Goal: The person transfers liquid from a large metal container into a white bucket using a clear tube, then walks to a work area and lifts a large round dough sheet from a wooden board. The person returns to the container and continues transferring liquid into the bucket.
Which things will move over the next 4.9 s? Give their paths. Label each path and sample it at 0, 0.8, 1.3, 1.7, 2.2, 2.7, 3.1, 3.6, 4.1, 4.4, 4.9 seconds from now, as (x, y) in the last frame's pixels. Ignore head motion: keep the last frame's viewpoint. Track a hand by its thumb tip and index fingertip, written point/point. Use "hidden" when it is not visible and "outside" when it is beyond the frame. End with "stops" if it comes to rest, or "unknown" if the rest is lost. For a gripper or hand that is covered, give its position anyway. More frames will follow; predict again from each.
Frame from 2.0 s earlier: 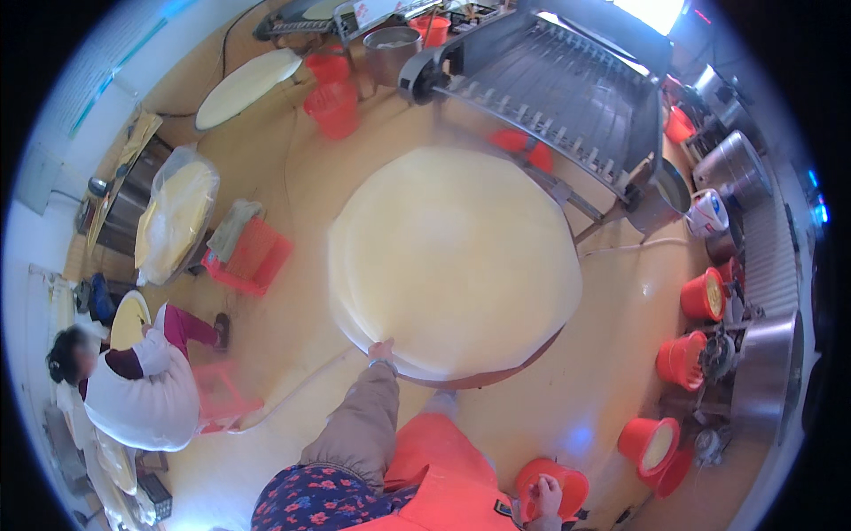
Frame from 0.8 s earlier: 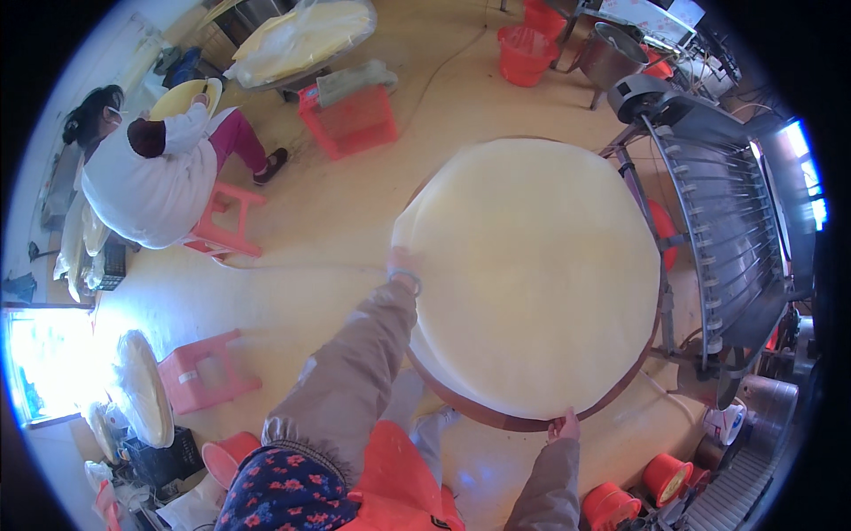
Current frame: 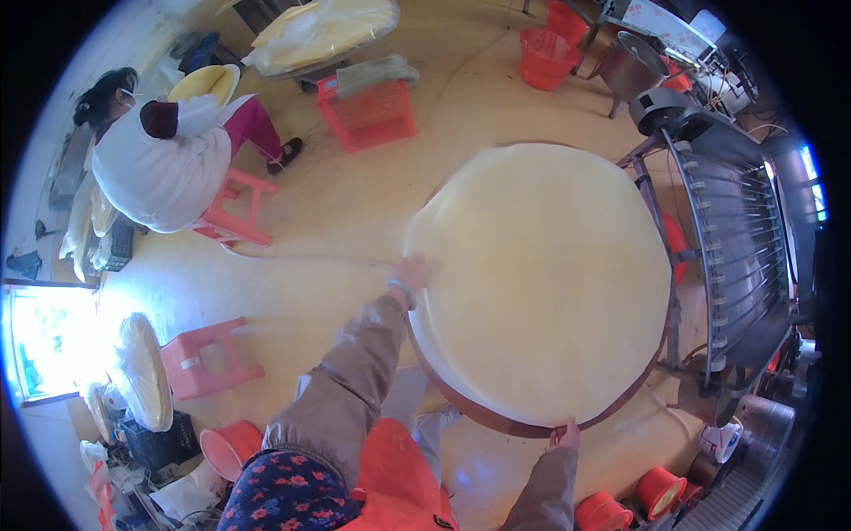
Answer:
large round dough sheet: (543, 281) (538, 286) (528, 286) (510, 252) (506, 242) (508, 238) (490, 234) (492, 233) (518, 232) (534, 236) (545, 240)
left hand: (438, 266)/(433, 267) (431, 269)/(431, 263) (431, 264)/(429, 263) (436, 265)/(430, 266) (439, 266)/(436, 266) (438, 270)/(432, 272) (422, 262)/(426, 258) (415, 251)/(411, 248) (420, 258)/(424, 256) (420, 257)/(426, 252) (422, 250)/(430, 244)
right hand: (573, 417)/(572, 419) (502, 409)/(493, 412) (491, 394)/(480, 397) (494, 397)/(484, 398) (502, 404)/(491, 405) (499, 406)/(496, 402) (475, 407)/(472, 401) (459, 397)/(456, 395) (463, 397)/(454, 395) (462, 396)/(450, 389) (456, 376)/(447, 360)

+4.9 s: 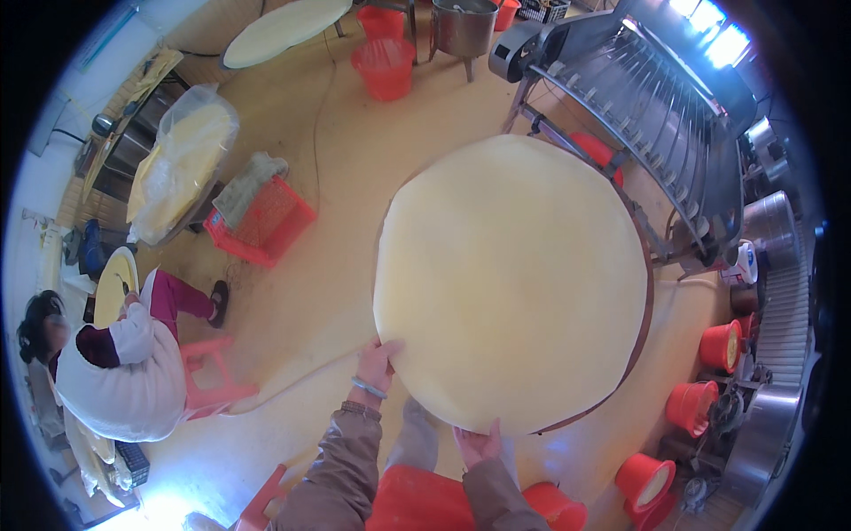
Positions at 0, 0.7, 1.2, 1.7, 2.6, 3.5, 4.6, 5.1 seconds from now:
large round dough sheet: (512, 283) (511, 285) (518, 283) (517, 272) (504, 255) (507, 201) stops
left hand: (400, 342)/(402, 330) (395, 341)/(397, 327) (410, 353)/(410, 338) (416, 333)/(411, 323) (543, 416)/(538, 397) (706, 333)/(702, 327) (741, 272)/(737, 271) (746, 259)/(744, 258)
right hand: (500, 417)/(482, 408) (548, 423)/(541, 413) (570, 419)/(572, 415) (570, 402)/(570, 400) (640, 504)/(640, 502) (715, 454)/(715, 454) (779, 323)/(778, 322) (772, 279)/(770, 278)

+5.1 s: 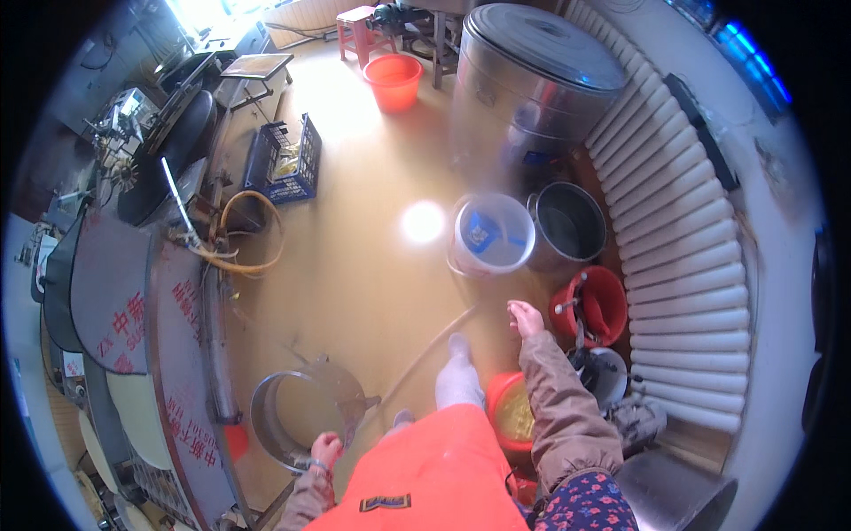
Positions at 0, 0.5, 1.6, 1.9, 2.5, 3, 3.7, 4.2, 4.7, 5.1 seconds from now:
clear flexible tube: (445, 332) (445, 332) (485, 265) (488, 292) (526, 294) (523, 288) (478, 336) (534, 329) (571, 315) (580, 302)
left hand: (338, 440)/(338, 436) (389, 463)/(387, 461) (435, 273)/(427, 257) (468, 260)/(471, 254) (545, 218)/(545, 227) (548, 162)/(560, 175) (468, 324)/(473, 354) (448, 374)/(435, 401) (470, 380)/(451, 383) (479, 374)/(461, 378)
right hand: (512, 304)/(508, 302) (487, 217)/(496, 206) (514, 225)/(511, 218) (527, 232)/(523, 224) (548, 213)/(547, 207) (519, 279)/(510, 289) (552, 232)/(522, 230) (593, 195)/(581, 195) (618, 166)/(604, 166) (636, 150)/(619, 144)

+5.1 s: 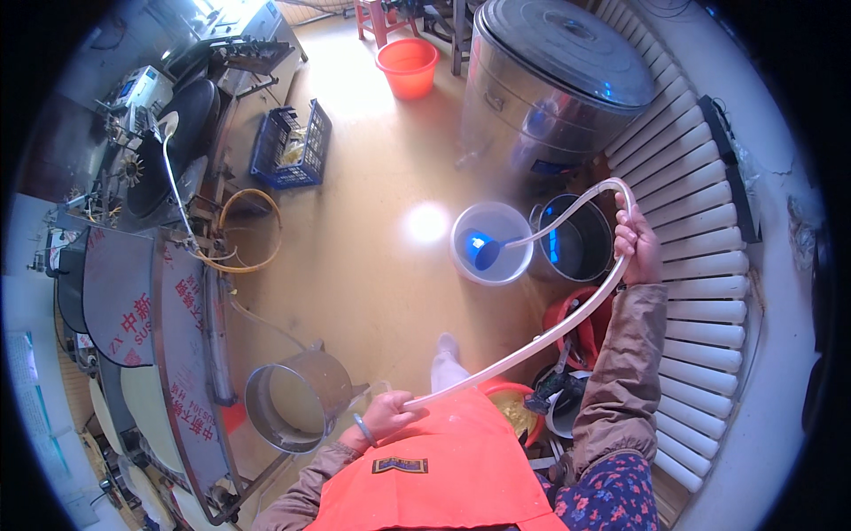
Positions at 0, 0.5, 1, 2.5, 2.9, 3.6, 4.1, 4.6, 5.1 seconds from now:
clear flexible tube: (569, 325) (573, 317) (570, 308) (563, 242) (528, 260) (507, 264) (500, 266) (538, 258) (493, 301)
left hand: (424, 413)/(410, 412) (429, 408)/(411, 406) (433, 395)/(420, 392) (551, 161)/(556, 182) (553, 183)/(554, 191) (539, 191)/(543, 200) (519, 204)/(521, 211) (511, 230)/(514, 230) (476, 264)/(481, 262)
right hand: (637, 207)/(620, 196) (643, 200)/(625, 187) (634, 197)/(619, 182) (576, 274)/(569, 249) (534, 322)/(531, 292) (515, 336)/(510, 308) (519, 338)/(519, 310) (565, 285)/(567, 271) (538, 295)/(533, 289)

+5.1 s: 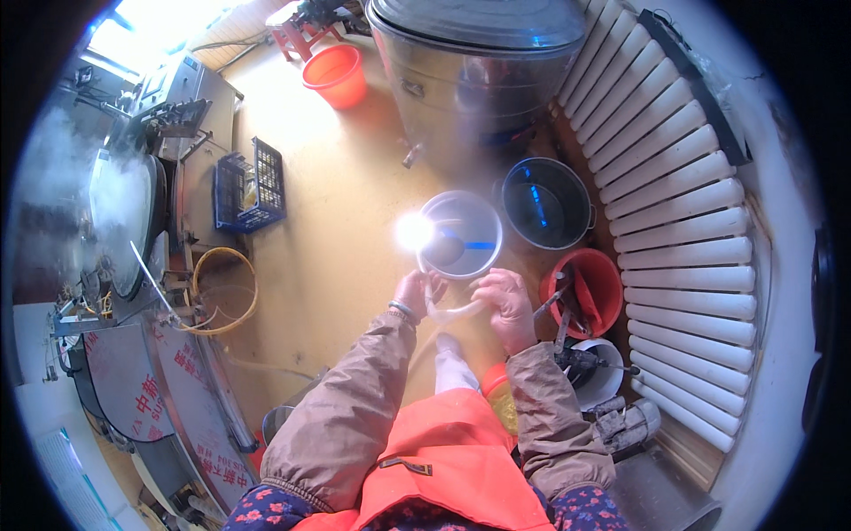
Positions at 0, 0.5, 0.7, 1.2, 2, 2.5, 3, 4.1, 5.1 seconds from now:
clear flexible tube: (445, 313) (440, 306) (435, 315) (441, 283) (469, 343) (454, 346) (448, 335) (524, 349) (576, 349)
left hand: (425, 274)/(432, 269) (447, 301)/(456, 302) (445, 295)/(453, 311) (443, 326)/(444, 321) (429, 415)/(447, 383) (407, 390)/(416, 373) (390, 377)/(400, 363) (444, 370)/(457, 357) (543, 349)/(543, 345)
right hand: (486, 300)/(476, 297) (434, 359)/(429, 358) (432, 376)/(428, 371) (477, 325)/(469, 329) (462, 290)/(451, 302) (473, 298)/(469, 302) (469, 298)/(464, 300) (559, 327)/(554, 330) (598, 336)/(594, 332)

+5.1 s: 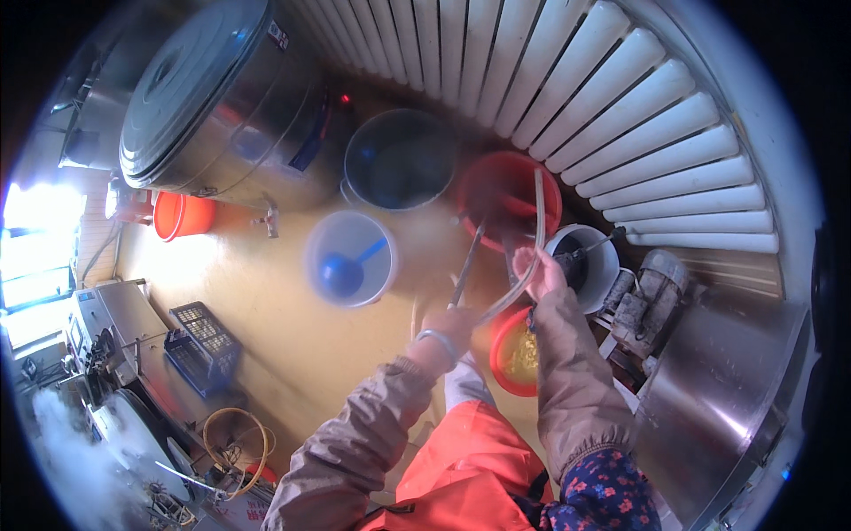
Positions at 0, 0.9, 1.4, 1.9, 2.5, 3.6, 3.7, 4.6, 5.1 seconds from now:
clear flexible tube: (519, 288) (537, 283) (524, 287) (543, 284) (540, 301) (550, 267) (549, 267) (417, 317) (417, 317)
left hand: (472, 328)/(472, 321) (481, 317)/(472, 300) (497, 349)/(494, 325) (496, 360)/(498, 327) (486, 341)/(492, 323) (497, 359)/(498, 347) (490, 367)/(492, 354) (363, 483)/(364, 478) (347, 470)/(346, 468)
right hand: (540, 248)/(531, 248) (542, 258)/(539, 243) (526, 240)/(508, 237) (536, 234)/(534, 236) (541, 265)/(541, 263) (536, 264)/(540, 257) (535, 263)/(541, 256) (475, 353)/(471, 347) (320, 330)/(318, 327)

